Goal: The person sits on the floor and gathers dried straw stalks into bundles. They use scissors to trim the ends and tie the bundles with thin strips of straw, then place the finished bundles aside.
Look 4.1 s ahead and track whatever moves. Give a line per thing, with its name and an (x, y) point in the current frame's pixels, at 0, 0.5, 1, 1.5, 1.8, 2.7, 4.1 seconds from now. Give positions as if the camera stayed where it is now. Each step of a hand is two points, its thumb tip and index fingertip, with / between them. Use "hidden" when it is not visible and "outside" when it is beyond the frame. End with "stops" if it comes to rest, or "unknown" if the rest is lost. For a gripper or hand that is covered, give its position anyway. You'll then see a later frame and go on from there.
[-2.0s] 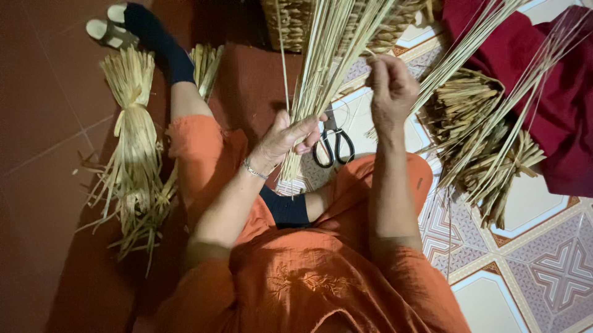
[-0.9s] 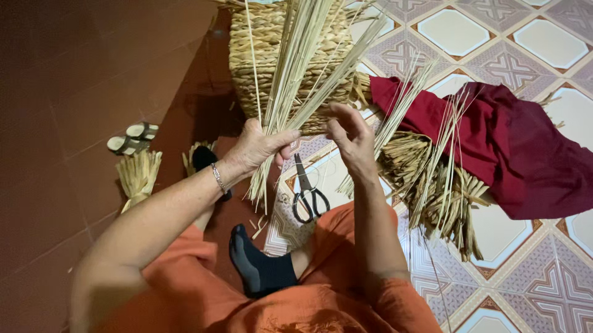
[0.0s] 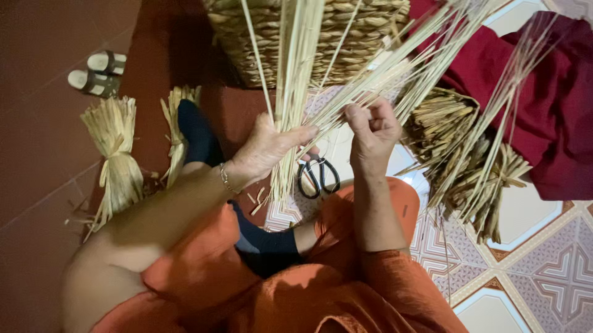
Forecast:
bundle of long pale straw stalks: (295, 83) (327, 86) (345, 99) (393, 114) (343, 96) (241, 70) (277, 52)
left hand: (315, 129)/(318, 121) (316, 139)/(315, 139) (323, 157)/(323, 147) (305, 166)/(310, 157) (280, 150)/(277, 138) (264, 69)/(270, 70) (304, 107)/(312, 92)
right hand: (352, 107)/(356, 98) (332, 118)/(350, 101) (358, 111)/(359, 114) (476, 106)/(472, 110) (506, 112)/(500, 114) (309, 115)/(269, 117) (273, 150)/(278, 131)

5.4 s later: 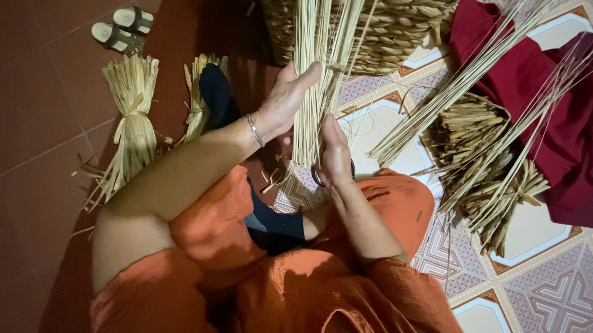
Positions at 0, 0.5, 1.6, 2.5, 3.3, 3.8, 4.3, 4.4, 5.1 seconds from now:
left hand: (318, 65)/(323, 59) (328, 83)/(326, 68) (312, 73)/(317, 66) (320, 76)/(318, 59) (318, 76)/(324, 66) (314, 63)/(305, 46) (320, 44)/(316, 48) (319, 47)/(313, 52) (324, 76)/(329, 70)
right hand: (331, 117)/(307, 113) (331, 117)/(306, 113) (331, 119)/(325, 107) (325, 119)/(320, 105) (322, 120)/(304, 121) (312, 121)/(309, 119) (310, 119)/(309, 120) (312, 119)/(310, 118) (332, 113)/(296, 120)

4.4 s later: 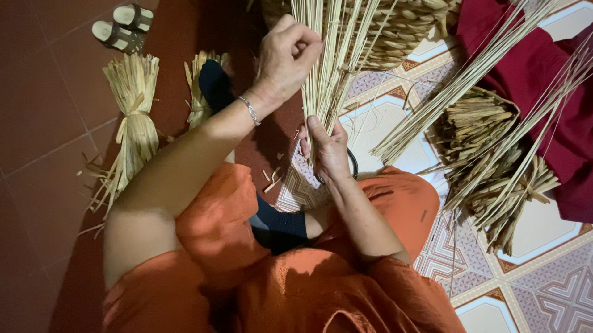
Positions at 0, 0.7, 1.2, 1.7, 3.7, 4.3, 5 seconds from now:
bundle of long pale straw stalks: (327, 67) (318, 70) (320, 72) (314, 61) hidden (300, 68) (318, 67)
left hand: (318, 45)/(313, 50) (324, 74)/(329, 68) (339, 83)/(344, 82) (336, 61)/(340, 48) unknown
right hand: (312, 117)/(310, 117) (332, 111)/(296, 118) (344, 107)/(299, 112) (356, 108)/(317, 94) (453, 116)/(450, 114) (551, 90)/(531, 85) (500, 21)/(496, 16)

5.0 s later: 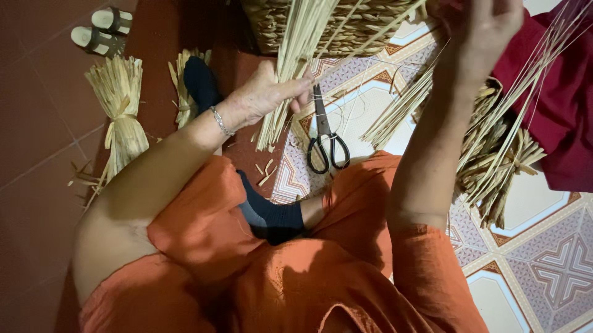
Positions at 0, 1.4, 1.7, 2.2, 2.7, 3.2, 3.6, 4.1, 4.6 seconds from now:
bundle of long pale straw stalks: (296, 51) outside outside outside outside outside outside outside (295, 22)
black-handled scissors: (323, 130) (353, 151) (392, 159) (525, 90) (473, 83) (332, 123) (324, 120) stops
left hand: (307, 83)/(311, 85) (279, 31)/(272, 18) (284, 30)/(277, 15) (294, 47)/(287, 33) (291, 47)/(287, 38) (299, 46)/(301, 45) (306, 53)/(308, 54) (308, 62)/(310, 62) (313, 68)/(314, 67)
right hand: outside (348, 158)/(349, 151) (389, 171)/(377, 168) (505, 126)/(465, 75) (447, 109)/(427, 96) (330, 136)/(340, 120) (325, 133)/(334, 124) (326, 133)/(334, 129) (323, 76)/(324, 61)

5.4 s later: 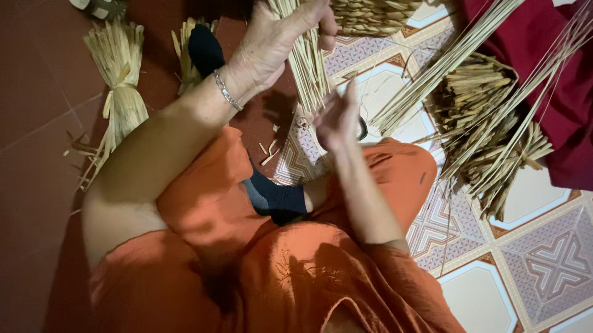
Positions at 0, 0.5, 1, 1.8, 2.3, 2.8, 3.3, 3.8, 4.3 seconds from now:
bundle of long pale straw stalks: (295, 19) (309, 19) (336, 14) (423, 59) (407, 47) (391, 53) (362, 44) (375, 50) (317, 51)
left hand: (322, 2)/(328, 15) (338, 38)/(339, 25) (343, 64)/(342, 66) (343, 105)/(346, 89) (336, 107)/(333, 95) (348, 105)/(345, 57) (334, 81)/(324, 71) (338, 98)/(341, 69) (330, 60)/(327, 59)
right hand: (356, 75)/(318, 71) (342, 78)/(310, 65) (373, 53)/(344, 40) (450, 33)/(427, 34) (445, 14)/outside (402, 19)/(383, 29) (380, 7)/(356, 14) (384, 16)/(357, 25) (389, 54)/(384, 59)

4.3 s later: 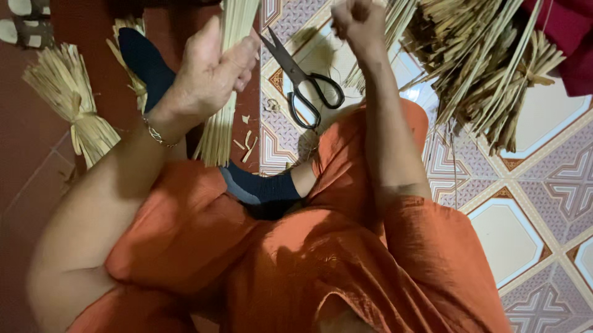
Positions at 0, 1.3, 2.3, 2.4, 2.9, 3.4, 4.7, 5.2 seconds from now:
bundle of long pale straw stalks: (235, 37) (233, 26) (238, 25) (239, 25) (234, 15) (186, 6) (185, 12) outside
black-handled scissors: (299, 79) (299, 79) (299, 79) (299, 79) (299, 79) (299, 79) (299, 78) (356, 29)
single pale straw stalk: hidden hidden (343, 17) (325, 25) (272, 13) (233, 14) (229, 25) (260, 13)
left hand: (253, 44)/(253, 42) (232, 41)/(248, 62) (271, 55)/(271, 55) (271, 59)/(271, 59) (260, 57)/(261, 62) (225, 36)/(229, 36) (222, 35)/(225, 39) (233, 55)/(233, 57)
right hand: (337, 8)/(335, 15) (354, 33)/(347, 29) (357, 0)/outside (337, 10)/(340, 5) (325, 12)/outside (300, 67)/(305, 49) (304, 98)/(313, 77) (358, 52)/(349, 39)

